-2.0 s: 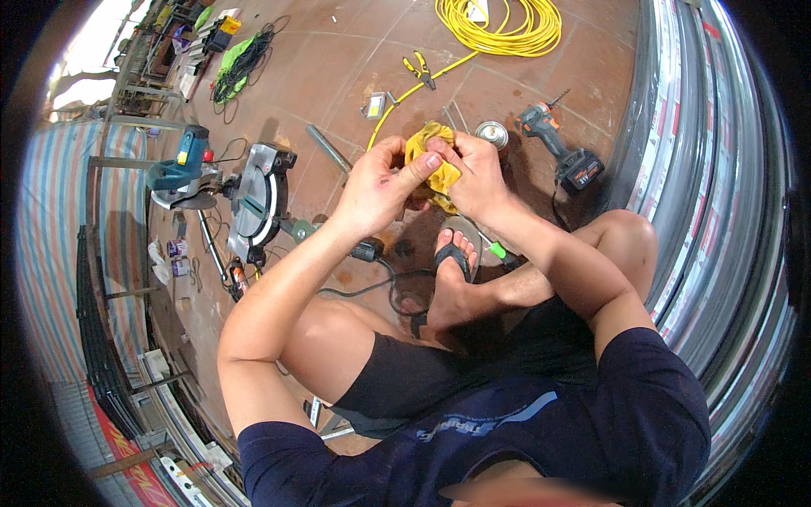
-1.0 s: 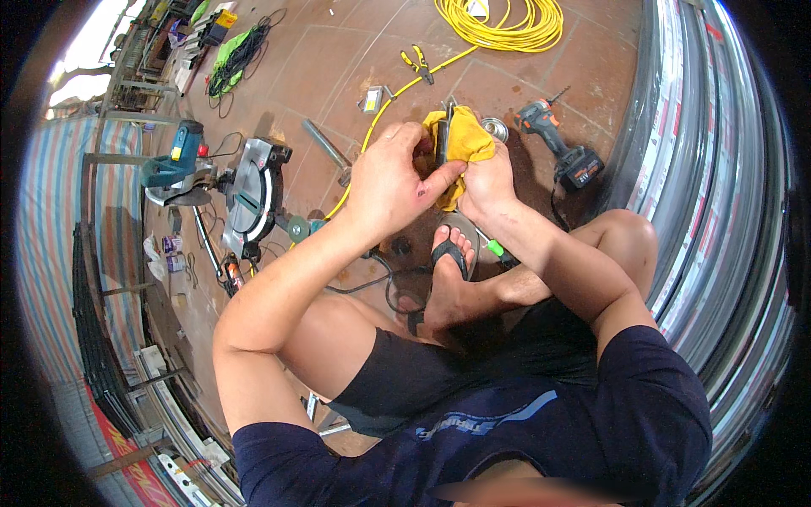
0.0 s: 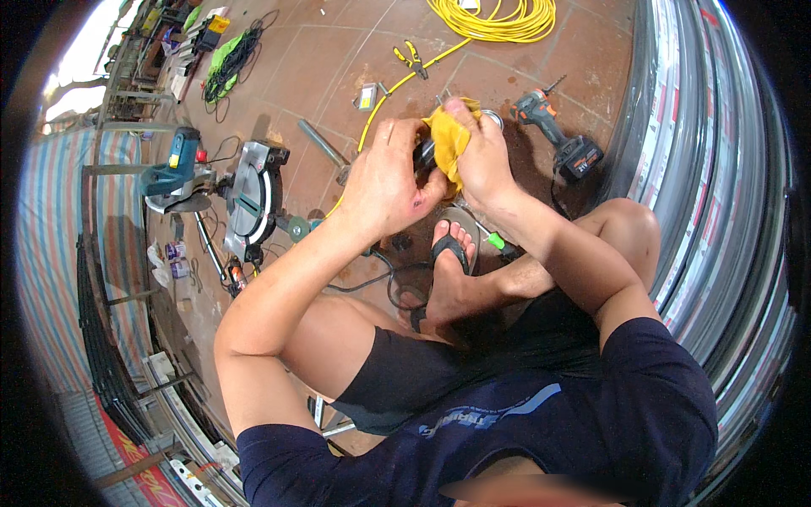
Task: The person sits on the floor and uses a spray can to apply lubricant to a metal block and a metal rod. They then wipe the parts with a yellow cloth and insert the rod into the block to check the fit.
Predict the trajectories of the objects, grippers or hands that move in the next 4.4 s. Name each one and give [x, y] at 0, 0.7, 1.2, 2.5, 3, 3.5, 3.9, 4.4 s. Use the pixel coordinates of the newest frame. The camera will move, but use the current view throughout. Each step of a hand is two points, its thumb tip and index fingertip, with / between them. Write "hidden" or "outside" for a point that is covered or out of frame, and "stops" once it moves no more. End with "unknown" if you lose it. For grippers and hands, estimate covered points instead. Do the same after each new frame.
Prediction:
yellow cloth: [450, 142] [462, 153] [482, 108] [448, 151] [442, 119] [474, 117] [438, 146] [468, 132]
dark metal rod with threaded ends: [426, 152] [446, 124] [433, 114] [388, 116] [412, 142] [433, 132] [427, 133] [419, 134]
left hand: [433, 169]/[420, 138] [427, 124]/[418, 167] [396, 114]/[405, 160] [417, 128]/[413, 117] [427, 152]/[410, 140] [419, 156]/[406, 133] [417, 168]/[405, 155] [433, 148]/[418, 145]
right hand: [447, 101]/[434, 114] [477, 117]/[456, 120] [501, 62]/[460, 64] [446, 113]/[428, 113] [443, 95]/[432, 95] [466, 78]/[444, 84] [424, 122]/[425, 134] [481, 97]/[457, 94]

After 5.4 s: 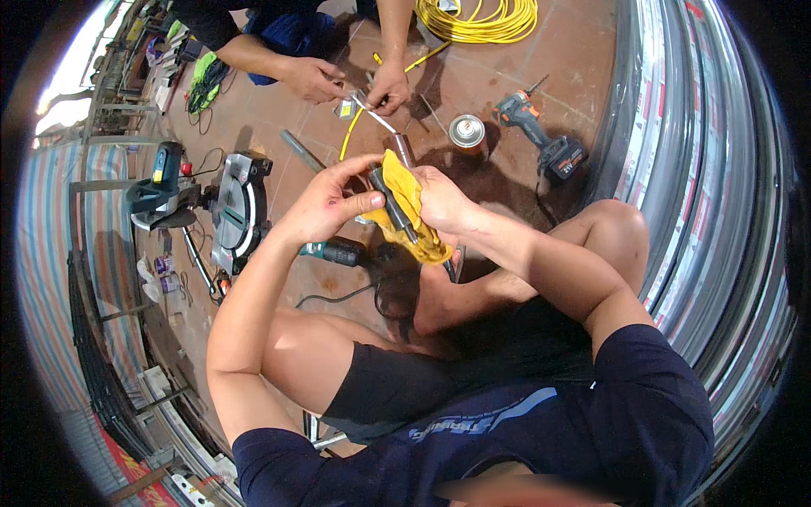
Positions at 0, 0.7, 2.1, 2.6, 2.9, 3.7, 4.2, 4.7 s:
yellow cloth: [408, 209] [403, 215] [417, 238] [421, 226] [401, 172] [397, 160] [430, 233] [442, 196]
dark metal rod with threaded ends: [393, 205] [387, 188] [413, 197] [397, 195] [380, 181] [362, 161] [384, 187] hidden
left hand: [386, 193]/[387, 169] [378, 188]/[379, 170] [411, 220]/[400, 182] [386, 205]/[359, 183] [381, 166]/[366, 183] [378, 151]/[361, 167] [399, 199]/[367, 191] [223, 319]/[192, 317]
right hand: [390, 164]/[378, 190] [393, 171]/[376, 181] [394, 164]/[379, 174] [390, 177]/[380, 189] [390, 204]/[387, 168] [394, 186]/[378, 142] [398, 218]/[394, 193] [418, 162]/[419, 160]

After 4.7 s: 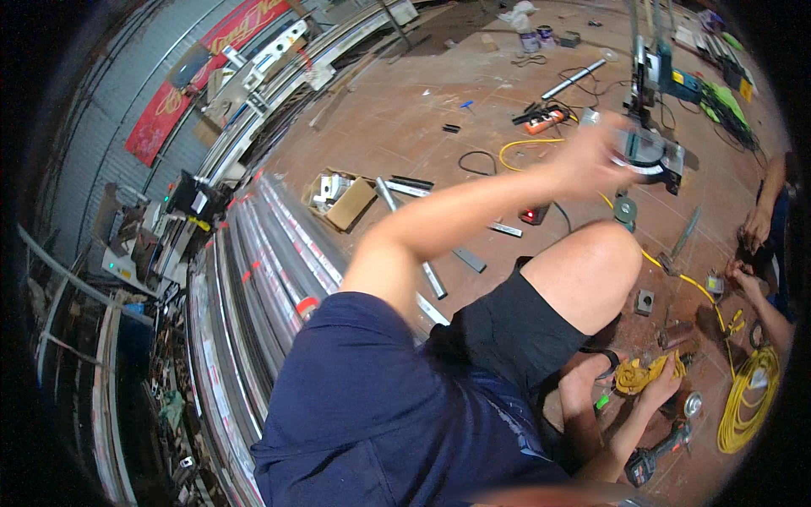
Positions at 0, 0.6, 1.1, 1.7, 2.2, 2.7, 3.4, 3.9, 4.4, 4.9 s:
yellow cloth: [642, 373] [633, 376] [642, 389] [642, 390] [636, 400] [662, 359] [665, 377] [663, 388] [694, 379] [681, 366]
dark metal rod with threaded ends: hidden hidden [674, 357] hidden hidden hidden [676, 356] [671, 364] [685, 328] [686, 328]
left hand: [631, 185]/[621, 136] [264, 179]/[264, 188] [661, 296]/[700, 308] [668, 352]/[678, 351] [668, 356]/[675, 353] [661, 335]/[664, 330] [683, 333]/[683, 331] [683, 339]/[687, 336] [676, 329]/[682, 308] [681, 327]/[685, 310]
right hand: [673, 358]/[671, 355] [668, 366]/[660, 366] [661, 365]/[658, 355] [654, 371]/[651, 356] [657, 371]/[645, 362] [649, 352]/[657, 356] [690, 354]/[676, 353] [693, 358]/[684, 363] [712, 380]/[700, 361] [691, 358]/[688, 354]

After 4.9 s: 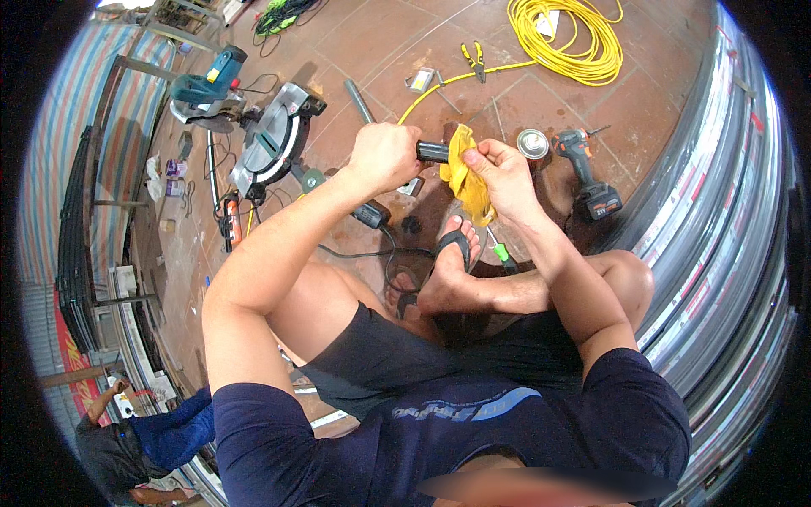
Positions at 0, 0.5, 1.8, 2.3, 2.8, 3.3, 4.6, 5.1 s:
yellow cloth: [465, 175] [489, 202] [470, 161] stops
dark metal rod with threaded ends: [431, 152] [408, 134] [479, 138] [481, 134] [450, 170] [450, 179] [459, 189] [469, 208]
square metal block with hole: [412, 186] [412, 186] [410, 181] [398, 176] [408, 203] [416, 209] [416, 208] [424, 228]
left hand: [426, 161]/[409, 152] [388, 138]/[377, 132] [420, 193]/[398, 182] [404, 201]/[385, 171] [413, 227]/[392, 192] [417, 232]/[400, 193] [415, 226]/[400, 195] [426, 252]/[408, 208]
right hand: [463, 154]/[460, 155] [473, 178]/[484, 163] [472, 141]/[464, 139] [467, 145]/[474, 115] [442, 187]/[444, 150] [440, 197]/[443, 162] [437, 200]/[468, 192] [448, 233]/[470, 202]

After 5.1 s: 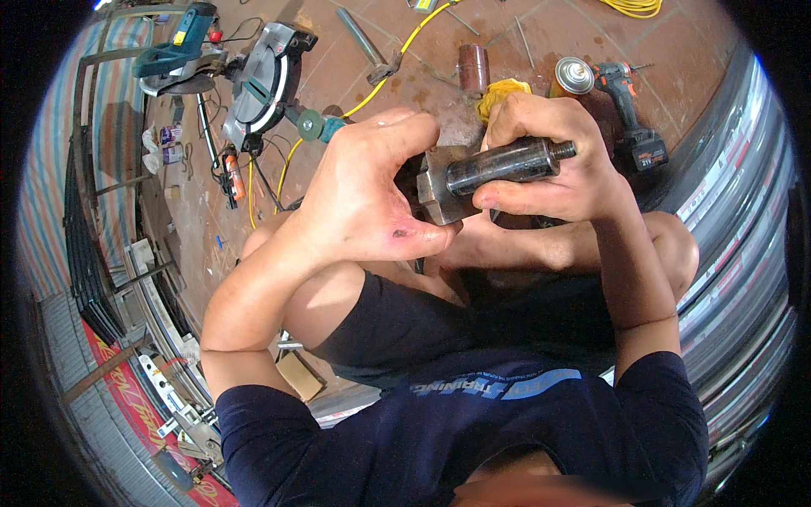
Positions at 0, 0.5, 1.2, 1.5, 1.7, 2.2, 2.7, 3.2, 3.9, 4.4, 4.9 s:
dark metal rod with threaded ends: [504, 166] [496, 200] [506, 164] [505, 174] [503, 184] [507, 165] [504, 161] [497, 158] [481, 123] [616, 46] [489, 103]
square metal block with hole: [442, 185] [427, 206] [436, 187] [435, 190] [434, 194] [440, 185] [438, 184] [429, 176] [424, 150] [435, 153] [392, 148]
left hand: [446, 220]/[419, 164] [421, 251]/[414, 189] [434, 237]/[443, 166] [430, 235]/[420, 172] [430, 237]/[412, 175] [439, 227]/[415, 165] [437, 226]/[409, 165] [431, 206]/[398, 161] [430, 182]/[399, 125] [444, 161]/[427, 132] [342, 132]/[397, 133]
right hand: [477, 201]/[506, 156] [484, 241]/[485, 183] [491, 204]/[497, 150] [489, 210]/[495, 164] [493, 215]/[497, 166] [485, 200]/[506, 153] [494, 208]/[492, 140] [490, 190]/[487, 138] [468, 156]/[453, 113] [638, 43]/[587, 15] [486, 132]/[488, 97]

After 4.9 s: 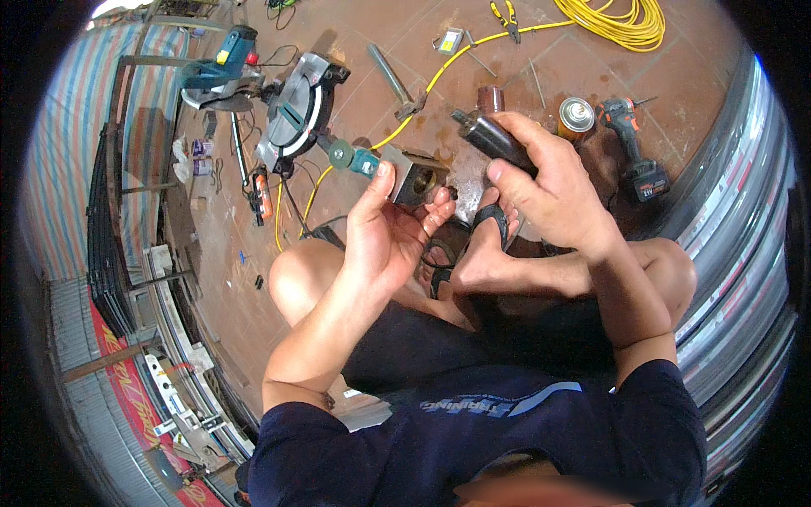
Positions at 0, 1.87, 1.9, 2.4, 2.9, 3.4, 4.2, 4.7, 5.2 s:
dark metal rod with threaded ends: [495, 142] [476, 186] [475, 186] [459, 177] [473, 191] [460, 195] [529, 162] [549, 202] hidden
square metal block with hole: [416, 179] [427, 189] [427, 188] [410, 178] [436, 187] [422, 189] [317, 182] [319, 203] [353, 213]
left hand: [374, 162]/[421, 166] [426, 196]/[428, 180] [423, 193]/[425, 176] [414, 191]/[407, 164] [441, 202]/[424, 169] [414, 198]/[417, 179] [279, 182]/[351, 166] [279, 199]/[340, 189] [316, 198]/[365, 203]
right hand: [492, 167]/[495, 137] [459, 203]/[462, 170] [461, 201]/[462, 165] [461, 199]/[462, 162] [463, 200]/[455, 193] [440, 208]/[454, 201] [531, 167]/[541, 161] [553, 215]/[562, 205] [568, 168]/[588, 156]

